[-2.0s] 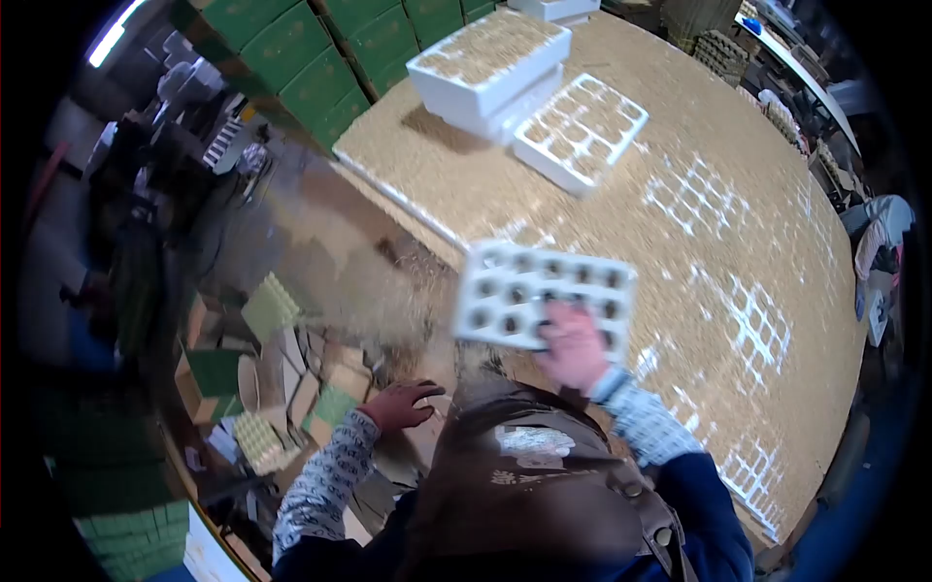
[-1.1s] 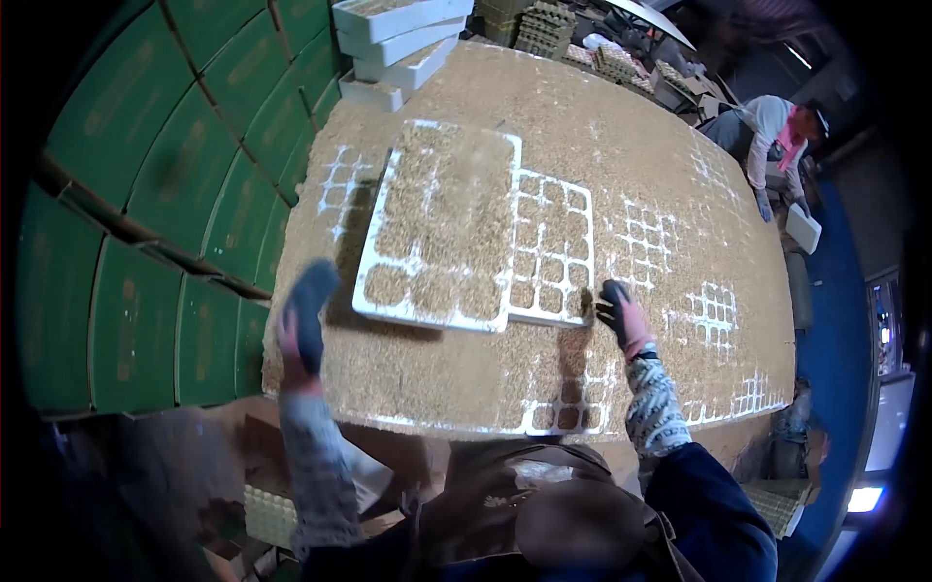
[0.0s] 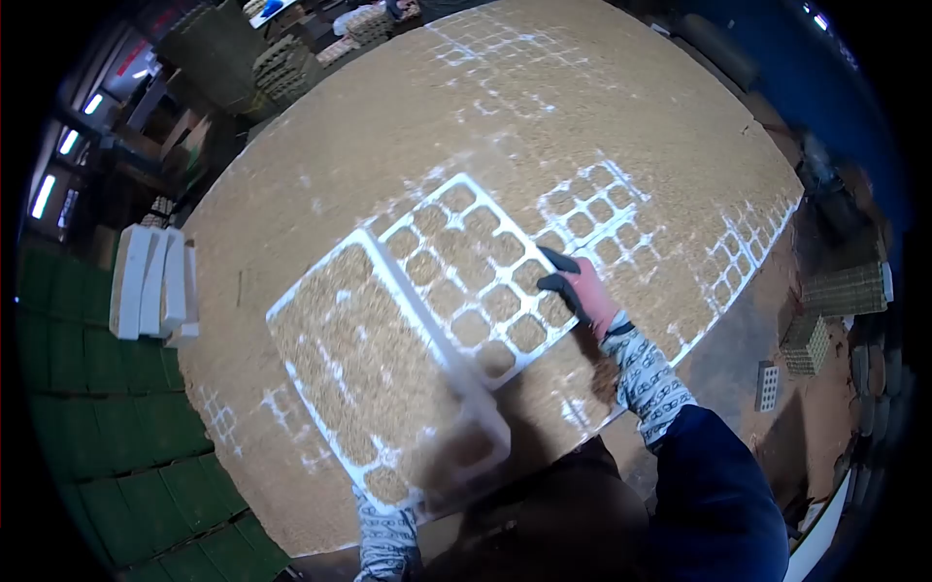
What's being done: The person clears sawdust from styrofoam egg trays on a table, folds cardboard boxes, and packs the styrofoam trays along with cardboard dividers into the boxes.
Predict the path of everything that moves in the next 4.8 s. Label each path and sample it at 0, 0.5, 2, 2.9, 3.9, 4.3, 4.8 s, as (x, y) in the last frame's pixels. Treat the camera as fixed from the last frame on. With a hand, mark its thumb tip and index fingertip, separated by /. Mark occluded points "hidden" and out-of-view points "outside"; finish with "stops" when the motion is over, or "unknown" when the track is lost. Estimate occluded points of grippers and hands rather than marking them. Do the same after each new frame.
stack of sawdust-filled foam trays: (386, 371) (569, 150) (552, 139) stops
sawdust-filled foam tray: (473, 276) (618, 122) hidden hidden hidden hidden hidden
row of sawdust-filled foam trays: (339, 506) (339, 506) (339, 506) (322, 517) (319, 531) (310, 534) (451, 455)
left hand: (343, 415)/(354, 394) (480, 194)/(485, 190) (285, 555)/(288, 541) (302, 553)/(302, 543) (296, 580)/(300, 565) (301, 580)/(303, 564) (407, 531)/(413, 510)
right hand: (544, 282)/(537, 257) (655, 123)/(645, 115) (358, 539)/(360, 549) (368, 540)/(367, 537) (354, 577)/(353, 573) outside (571, 503)/(549, 511)

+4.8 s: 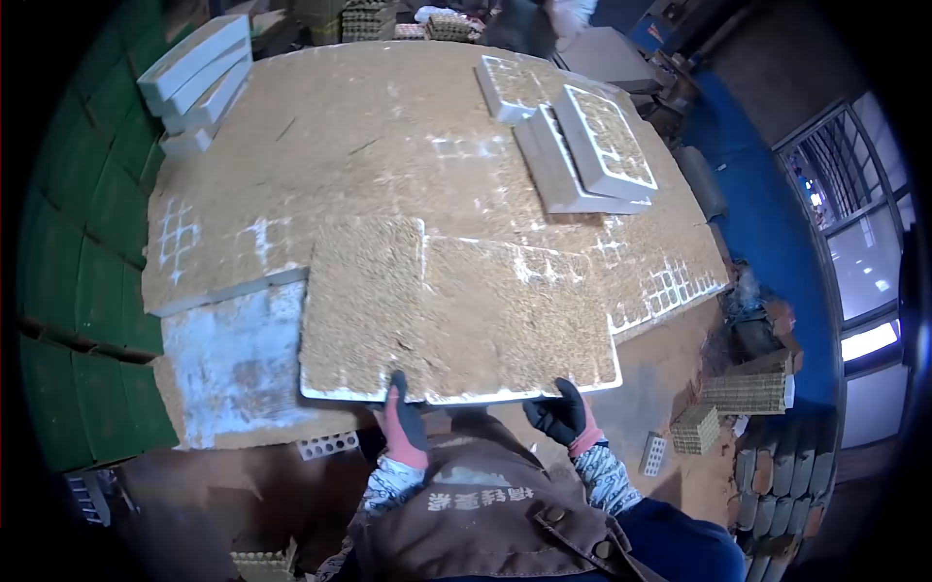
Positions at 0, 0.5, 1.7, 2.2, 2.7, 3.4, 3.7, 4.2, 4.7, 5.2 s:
row of sawdust-filled foam trays: (459, 317) (582, 275) (352, 172) stops
row of sawdust-filled foam trays: (240, 233) (240, 233) (240, 233) (233, 226) (251, 225) (205, 229) (233, 209) (252, 213) (297, 158) (297, 158)
left hand: (390, 387)/(395, 372) (586, 325)/(584, 327) (164, 296)/(163, 303) (177, 300)/(181, 289) (163, 306)/(170, 295) (169, 304)/(163, 288) (174, 273)/(189, 266) (165, 283)/(168, 294) (449, 266)/(436, 271) (434, 244)/(424, 266)
right hand: (561, 381)/(533, 396) (658, 311)/(647, 310) (320, 253)/(305, 265) (300, 277)/(299, 248) (332, 307)/(336, 271) (296, 267)/(305, 260) (341, 246)/(348, 229) (441, 206)/(437, 210) (585, 177)/(581, 178) (573, 146)/(568, 148)

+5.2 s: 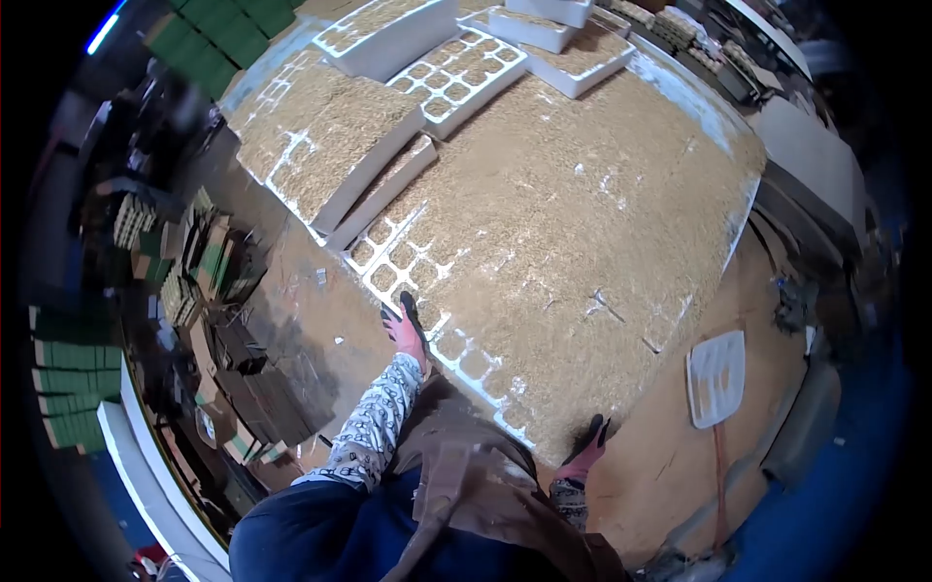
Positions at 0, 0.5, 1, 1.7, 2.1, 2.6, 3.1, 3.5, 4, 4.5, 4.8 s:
row of sawdust-filled foam trays: (524, 335) (514, 326) (429, 222) (308, 120) (295, 133) stops
row of sawdust-filled foam trays: (597, 204) (597, 204) (597, 204) (597, 204) (597, 204) (597, 204) (607, 220) (611, 221) (479, 56) (294, 94) (310, 82)
left hand: (404, 305)/(387, 306) (415, 310)/(416, 301) (306, 248)/(319, 233) (201, 152)/(206, 144) (453, 241)/(471, 226) (485, 202)/(463, 199) (519, 208)/(519, 182) (532, 215)/(533, 201) (315, 60)/(321, 44) (200, 119)/(212, 118) (182, 161)/(199, 159)
right hand: (597, 420)/(603, 411) (596, 440)/(589, 427) (567, 406)/(553, 377) (304, 164)/(326, 149) (547, 268)/(560, 259) (677, 321)/(692, 310) (672, 318)/(689, 300) (685, 360)/(691, 344) (652, 320)/(652, 267) (336, 160)/(338, 130) (432, 151)/(458, 135)

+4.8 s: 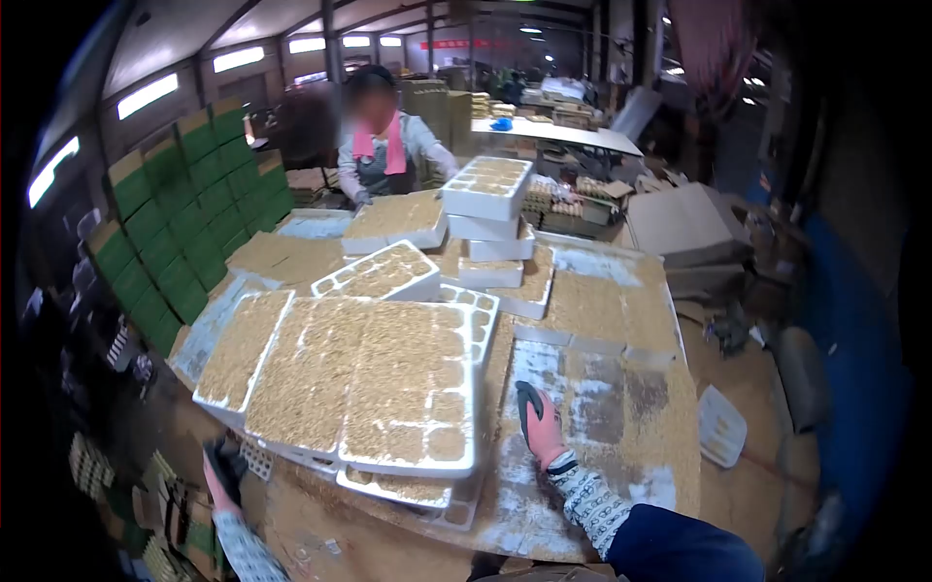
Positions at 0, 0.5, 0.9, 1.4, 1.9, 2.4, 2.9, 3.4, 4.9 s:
left hand: (211, 448)/(228, 446) (489, 568)/(488, 569) (572, 527)/(566, 520) (518, 548)/(490, 532) (706, 551)/(705, 544) (553, 519)/(524, 488) (556, 524)/(527, 495) (553, 523)/(529, 494) (177, 464)/(181, 464)
right hand: (519, 406)/(527, 386) (618, 421)/(623, 405) (653, 466)/(657, 450) (655, 517)/(657, 497) (716, 479)/(726, 465) (691, 411)/(701, 404) (699, 403)/(702, 396) (591, 388)/(604, 374) (219, 431)/(215, 435)

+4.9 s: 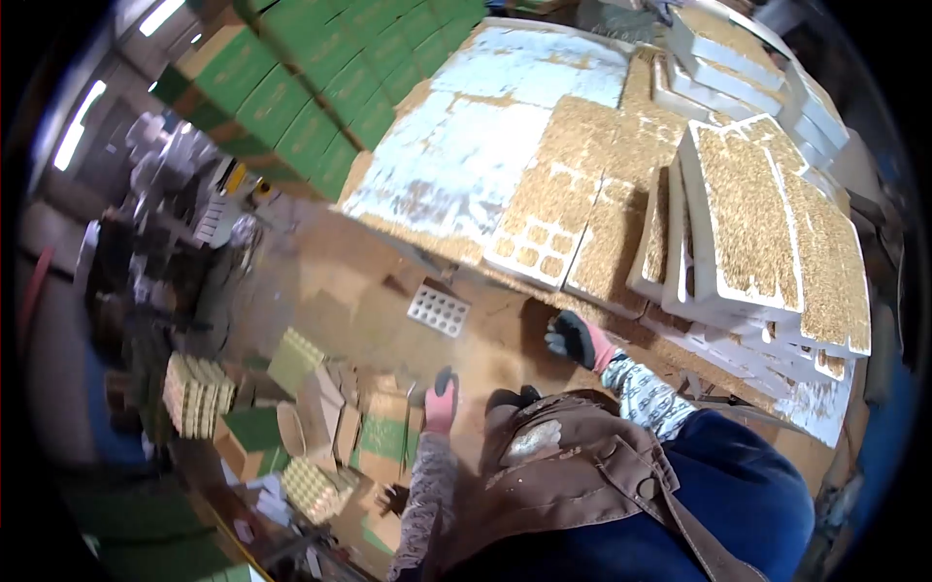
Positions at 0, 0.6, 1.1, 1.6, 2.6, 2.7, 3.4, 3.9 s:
sawdust-filled foam tray: (542, 221) (542, 221) (540, 211) (564, 136) (813, 170) (813, 170) hidden hidden
sawdust-filled foam tray: (578, 138) (578, 138) (579, 123) (501, 87) (758, 165) (765, 171) hidden hidden
left hand: (456, 381)/(453, 377) (532, 142)/(526, 138) (554, 124)/(553, 123) (478, 85)/(490, 93) (727, 144)/(718, 147) (736, 162)/(724, 157) (383, 217)/(378, 203) (333, 340)/(337, 347)
right hand: (569, 314)/(556, 321) (543, 268)/(530, 264) (520, 243)/(519, 243) (562, 182)/(572, 188) (889, 321)/(883, 329) (886, 293)/(883, 283) (494, 169)/(522, 165) (352, 178)/(356, 169)

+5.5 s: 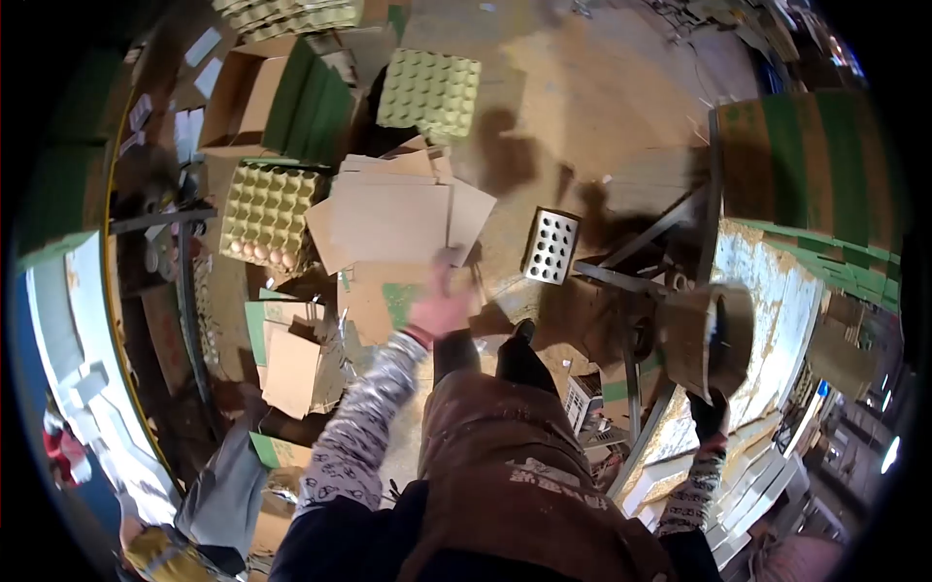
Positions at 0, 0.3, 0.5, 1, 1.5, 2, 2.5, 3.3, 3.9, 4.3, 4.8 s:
brown cardboard ring: (706, 339) (710, 388) hidden hidden hidden hidden (716, 415) (716, 415) (716, 415) (716, 415) hidden
bunch of cardboard dividers: (396, 215) (396, 215) (400, 220) (401, 236) (405, 257) (412, 269) (413, 314) (796, 470) (781, 425) (781, 425) hidden
left hand: (470, 287)/(450, 261) (400, 223)/(368, 194) (411, 239)/(375, 213) (414, 269)/(376, 239) (398, 292)/(365, 292) (389, 293)/(376, 300) (381, 337)/(391, 323) (821, 454)/(825, 450) (650, 310)/(649, 290) (456, 431)/(458, 427) (411, 352)/(416, 346)
right hand: (700, 396)/(698, 389) (672, 385)/(670, 372) (566, 243)/(564, 235) (425, 177)/(417, 167) (418, 202)/(427, 179) (443, 225)/(455, 206) (452, 325)/(453, 290) (789, 499)/(791, 491) (704, 443)/(727, 424) (760, 374)/(772, 361) (512, 230)/(503, 209)

